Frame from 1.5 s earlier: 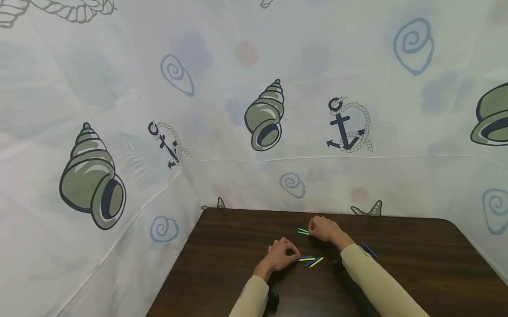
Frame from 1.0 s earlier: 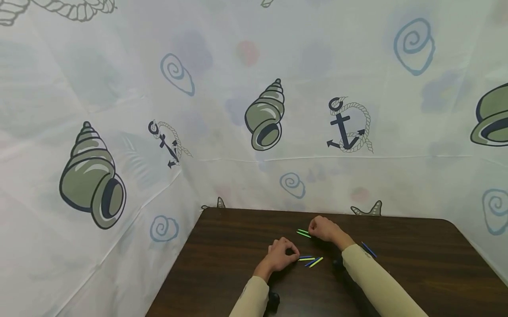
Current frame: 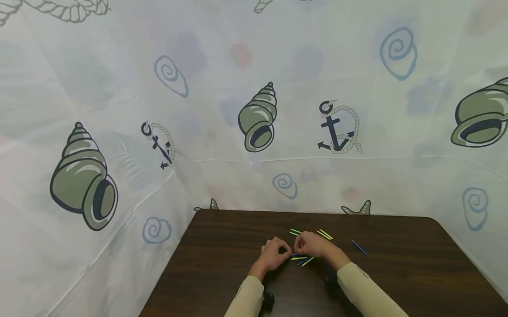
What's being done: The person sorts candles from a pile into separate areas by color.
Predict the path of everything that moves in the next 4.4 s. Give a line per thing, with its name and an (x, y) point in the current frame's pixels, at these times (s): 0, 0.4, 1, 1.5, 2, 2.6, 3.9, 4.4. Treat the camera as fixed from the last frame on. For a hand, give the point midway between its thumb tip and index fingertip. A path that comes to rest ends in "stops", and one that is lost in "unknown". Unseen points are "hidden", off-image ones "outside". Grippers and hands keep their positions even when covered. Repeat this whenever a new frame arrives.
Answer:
blue candle: (297, 255) (297, 255) (294, 255) (294, 254) (298, 252) (320, 244) (361, 245) (361, 245)
right hand: (289, 252) (290, 254) (290, 253) (292, 254) (296, 252) (319, 248) (356, 245) (357, 241)

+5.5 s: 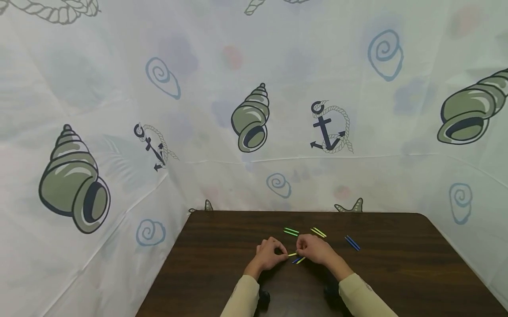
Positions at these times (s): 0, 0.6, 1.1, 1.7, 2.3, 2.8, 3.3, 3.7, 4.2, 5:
yellow candle: (293, 254) (293, 255) (293, 253) (311, 235) (321, 228) stops
right hand: (291, 251) (290, 253) (292, 253) (311, 239) (319, 232) (321, 234) (319, 231) (300, 242) (294, 254) (294, 255)

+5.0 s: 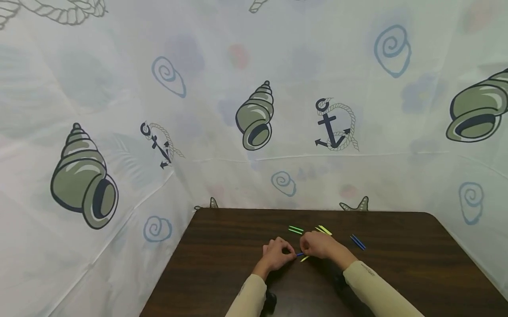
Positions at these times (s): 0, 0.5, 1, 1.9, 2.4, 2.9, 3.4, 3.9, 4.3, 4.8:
blue candle: (301, 254) (300, 254) (312, 243) (359, 231) (361, 238) stops
right hand: (298, 253) (299, 252) (312, 244) (358, 239) (358, 242) unknown

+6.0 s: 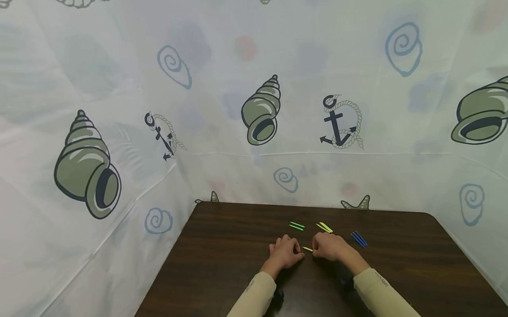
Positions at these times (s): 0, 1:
yellow candle: (310, 249) (321, 228)
right hand: (309, 252) (321, 232)

